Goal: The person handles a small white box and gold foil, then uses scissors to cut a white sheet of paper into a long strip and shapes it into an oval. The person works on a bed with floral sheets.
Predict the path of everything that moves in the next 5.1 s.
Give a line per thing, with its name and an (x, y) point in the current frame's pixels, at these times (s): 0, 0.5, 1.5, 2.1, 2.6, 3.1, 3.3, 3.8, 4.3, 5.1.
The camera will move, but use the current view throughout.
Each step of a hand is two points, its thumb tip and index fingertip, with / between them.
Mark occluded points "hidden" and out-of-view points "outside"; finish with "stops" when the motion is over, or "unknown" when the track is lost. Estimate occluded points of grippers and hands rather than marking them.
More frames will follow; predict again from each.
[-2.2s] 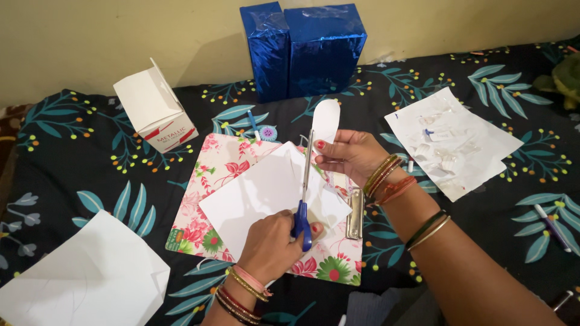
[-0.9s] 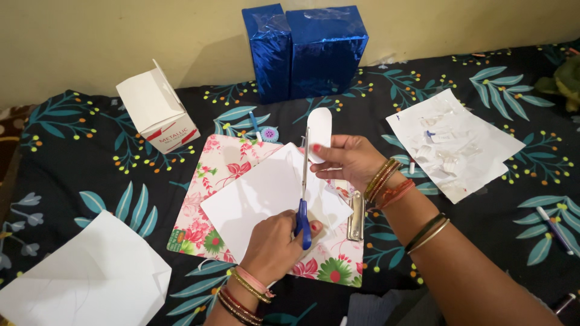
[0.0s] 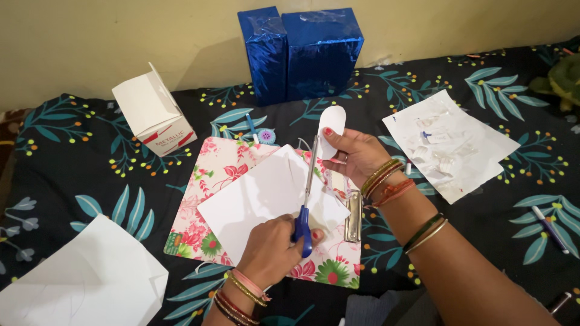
blue-handled scissors: (307, 196) (308, 196) (306, 196) (305, 194) (304, 193) (303, 194) (301, 192) (302, 192) (281, 183) (298, 191)
white oval paper cutout: (330, 131) (333, 131) (330, 132) (328, 133) (328, 134) (324, 137) (321, 139) (321, 139) (320, 138) (314, 145)
left hand: (321, 232)/(299, 243) (315, 236)/(288, 246) (320, 234)/(290, 247) (315, 234)/(287, 244) (305, 233)/(287, 239) (319, 232)/(290, 241) (318, 229)/(288, 240) (317, 228)/(292, 241) (304, 215)/(287, 231) (316, 226)/(291, 240)
right hand: (330, 132)/(324, 136) (331, 130)/(325, 133) (328, 133)/(322, 137) (327, 134)/(321, 138) (327, 135)/(319, 139) (322, 137)/(316, 141) (319, 141)/(312, 145) (319, 142)/(313, 144) (319, 138)/(312, 145) (315, 142)/(307, 150)

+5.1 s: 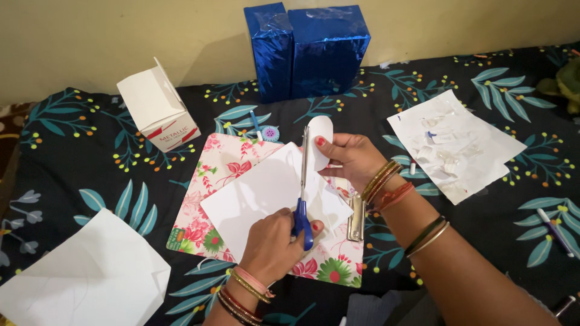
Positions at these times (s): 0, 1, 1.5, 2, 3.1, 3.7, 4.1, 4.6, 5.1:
blue-handled scissors: (303, 188) (302, 187) (302, 187) (263, 173) (243, 176) (300, 184) stops
white oval paper cutout: (319, 142) (317, 144) (317, 146) (314, 154) (308, 164) (329, 141) stops
left hand: (321, 223)/(295, 238) (318, 221)/(296, 234) (318, 222)/(294, 236) (282, 191)/(288, 226) (281, 194)/(282, 209) (319, 214)/(294, 232) stops
right hand: (320, 140)/(312, 147) (318, 143)/(310, 150) (316, 145)/(310, 153) (314, 152)/(307, 160) (301, 170)/(299, 170) (322, 145)/(317, 147) stops

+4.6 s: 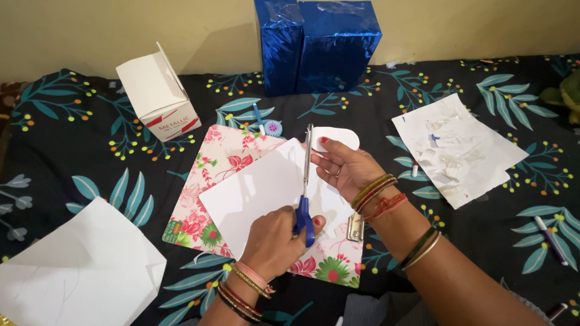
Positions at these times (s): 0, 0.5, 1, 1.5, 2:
white oval paper cutout: (334, 139) (335, 138) (340, 132) stops
right hand: (327, 141)/(320, 142) (326, 140)/(322, 142) (333, 136)/(328, 138) stops

